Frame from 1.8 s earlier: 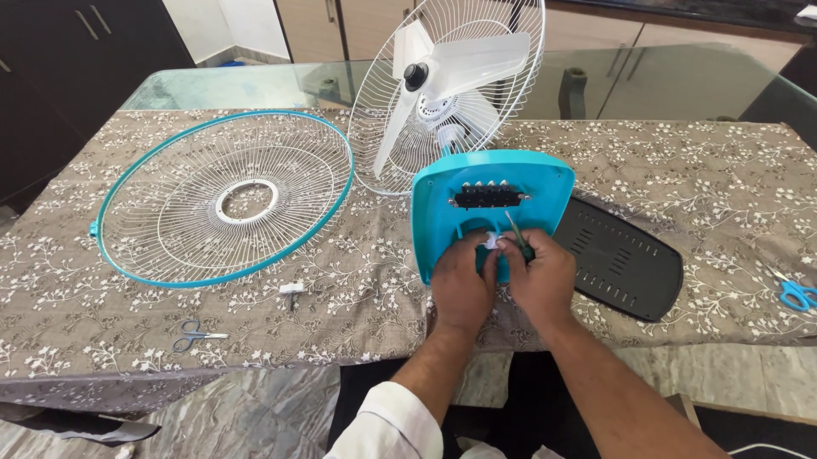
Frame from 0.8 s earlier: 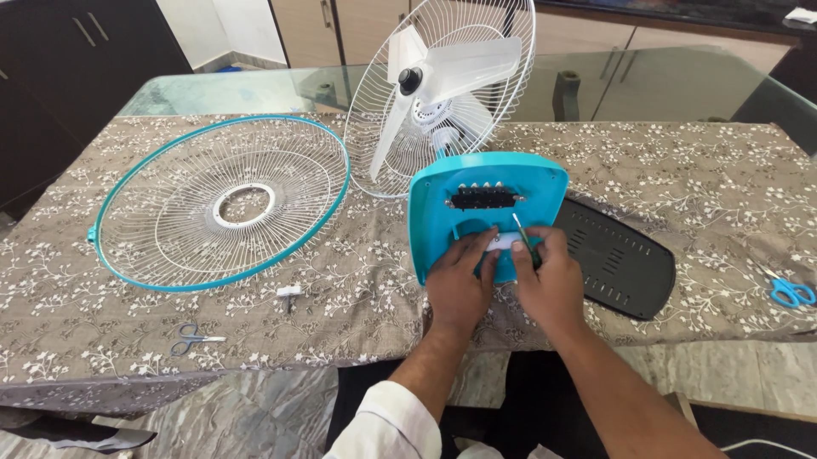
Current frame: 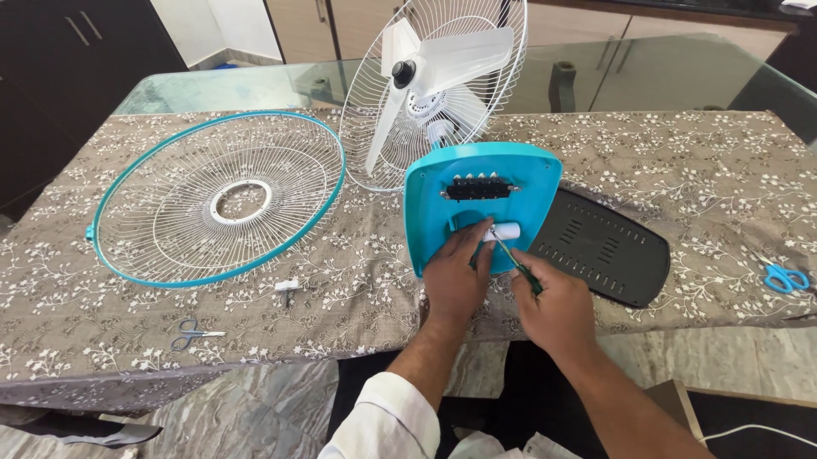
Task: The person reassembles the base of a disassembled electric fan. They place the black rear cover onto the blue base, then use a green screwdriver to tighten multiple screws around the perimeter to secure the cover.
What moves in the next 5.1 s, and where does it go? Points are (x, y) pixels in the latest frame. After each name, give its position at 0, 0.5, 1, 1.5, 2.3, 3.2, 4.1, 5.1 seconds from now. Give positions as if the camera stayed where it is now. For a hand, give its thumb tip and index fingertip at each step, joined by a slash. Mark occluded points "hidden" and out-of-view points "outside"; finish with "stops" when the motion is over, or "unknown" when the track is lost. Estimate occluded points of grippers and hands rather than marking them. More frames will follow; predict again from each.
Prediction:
right hand: (515, 272)/(515, 249) (517, 270)/(516, 249) (512, 266)/(498, 262) (511, 266)/(499, 263) (512, 265)/(499, 261) (514, 259)/(502, 269) (513, 253)/(506, 263) (512, 248)/(502, 259)

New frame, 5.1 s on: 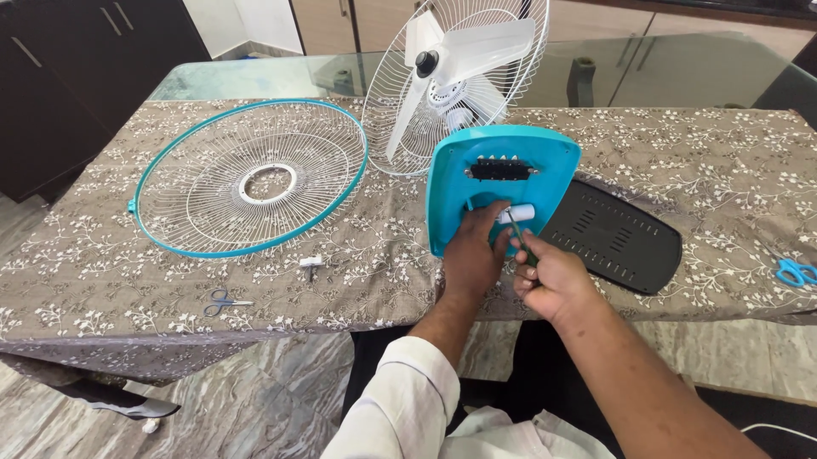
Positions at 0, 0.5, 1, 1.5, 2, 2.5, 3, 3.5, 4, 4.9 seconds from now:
green screwdriver: (525, 246) (523, 250) (522, 250) (521, 248) (519, 246) (517, 248) (533, 257) (528, 267) (524, 268) (380, 299)
left hand: (509, 231)/(507, 202) (509, 233)/(507, 203) (509, 232)/(507, 202) (507, 233)/(507, 203) (507, 234)/(508, 204) (508, 235)/(507, 204) (503, 234)/(508, 203) (489, 232)/(487, 208) (497, 281)/(487, 258) (379, 296)/(375, 290)
right hand: (528, 233)/(518, 242) (518, 234)/(514, 238) (515, 233)/(513, 239) (521, 231)/(514, 239) (522, 233)/(511, 242) (516, 227)/(509, 240) (533, 235)/(524, 249) (532, 254)/(531, 266) (526, 259)/(521, 268) (517, 269)/(513, 265)

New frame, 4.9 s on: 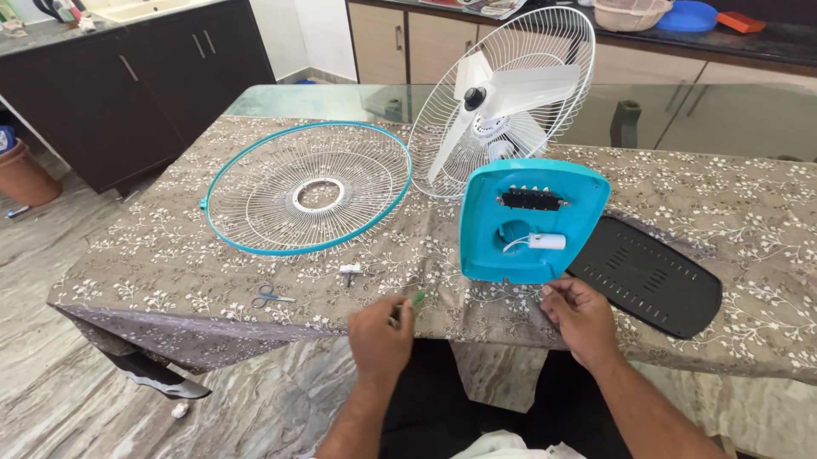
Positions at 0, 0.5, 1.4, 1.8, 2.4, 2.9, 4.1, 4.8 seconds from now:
green screwdriver: (411, 306) (397, 279) (406, 279) stops
black base cover: (645, 275) (645, 275) (645, 275) (644, 271) (641, 270) (704, 269) (538, 256) (530, 229)
left hand: (410, 303)/(407, 298) (393, 290)/(382, 284) (506, 355)/(491, 304) (502, 366)/(496, 308) (496, 362)/(496, 306) (495, 362)/(497, 307) (470, 299)/(453, 278) (463, 261)/(452, 257)
right hand: (546, 292)/(543, 289) (545, 293)/(543, 288) (604, 301)/(613, 285) (603, 299)/(615, 298) (630, 316)/(632, 317) (809, 301)/(802, 302) (574, 295)/(577, 289) (569, 276)/(570, 269)

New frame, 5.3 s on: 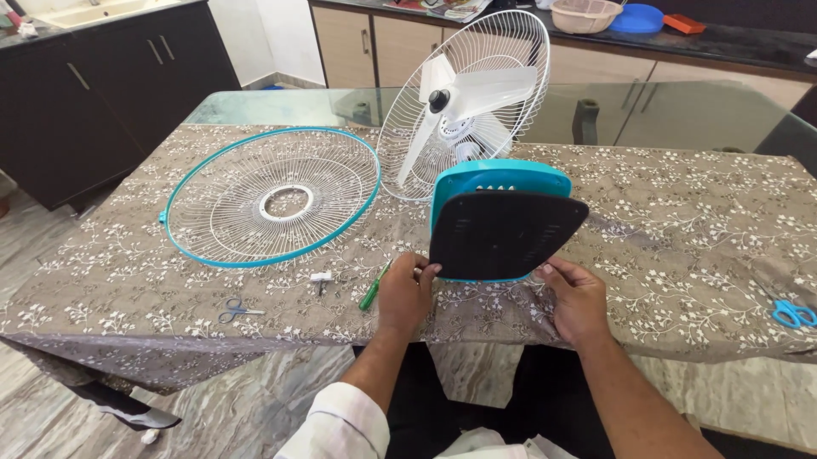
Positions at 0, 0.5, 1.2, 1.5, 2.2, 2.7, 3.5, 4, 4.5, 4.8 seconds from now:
left hand: (438, 266)/(426, 269) (438, 267)/(423, 270) (445, 267)/(426, 256) (443, 266)/(429, 241) (439, 261)/(427, 255) (444, 267)/(427, 262) (445, 244)/(419, 212) (466, 186)/(456, 164) (476, 229)/(447, 194) (470, 272)/(441, 238)
right hand: (547, 270)/(544, 259) (546, 272)/(547, 262) (533, 268)/(535, 265) (531, 266)/(533, 246) (531, 267)/(534, 278) (530, 269)/(532, 260) (542, 240)/(545, 236) (549, 182)/(547, 176) (549, 201)/(562, 201) (516, 254)/(537, 232)

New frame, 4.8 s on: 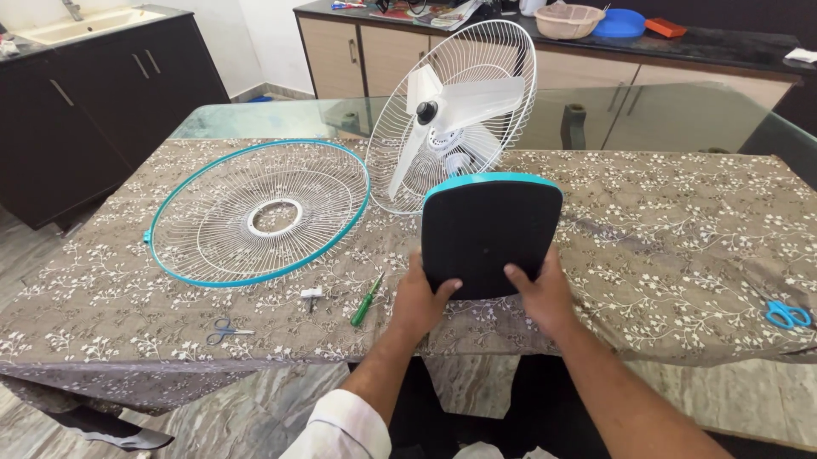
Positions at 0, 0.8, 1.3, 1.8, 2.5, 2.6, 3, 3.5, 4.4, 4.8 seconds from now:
left hand: (460, 284)/(430, 250) (455, 288)/(433, 266) (459, 250)/(433, 227) (458, 241)/(435, 217) (458, 206)/(439, 187) (452, 222)/(430, 202) (451, 251)/(427, 232) (443, 278)/(423, 257) (364, 289)/(359, 279) (324, 310)/(320, 301)
right hand: (507, 264)/(527, 242) (500, 284)/(516, 255) (518, 246)/(528, 225) (516, 241)/(527, 218) (526, 197)/(537, 180) (524, 208)/(541, 187) (517, 242)/(533, 226) (501, 288)/(522, 267) (469, 298)/(491, 280) (399, 325)/(390, 297)

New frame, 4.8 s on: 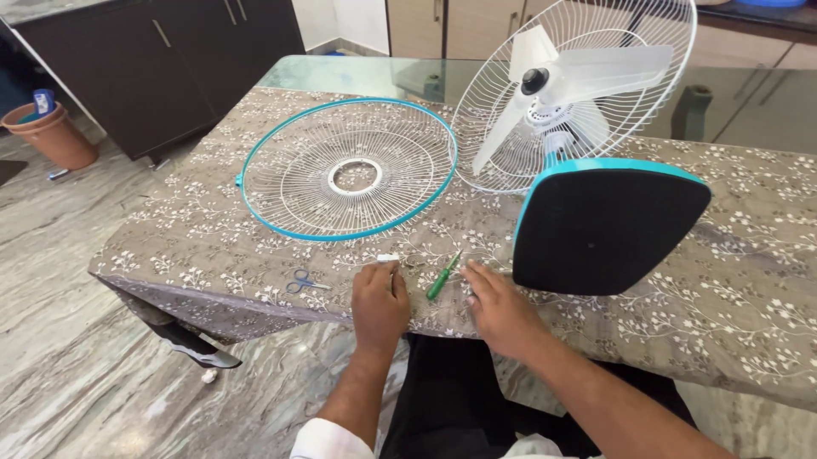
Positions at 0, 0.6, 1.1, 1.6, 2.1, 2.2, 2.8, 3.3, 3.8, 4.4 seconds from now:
small metal screw: hidden (466, 299) (466, 307) (522, 291) (520, 291) (521, 290) (516, 282) stops
left hand: (400, 272)/(396, 263) (407, 277)/(403, 270) (399, 269)/(394, 269) (429, 262)/(437, 255) (507, 280)/(501, 255) (510, 283)/(504, 259) stops
right hand: (473, 300)/(466, 269) (473, 302)/(463, 291) (464, 310)/(471, 304) (524, 296)/(525, 291) (523, 297)/(524, 291) (524, 295)/(525, 288) (519, 288)/(521, 284) (517, 285)/(538, 286) (518, 286)/(523, 281) (519, 283)/(529, 284)

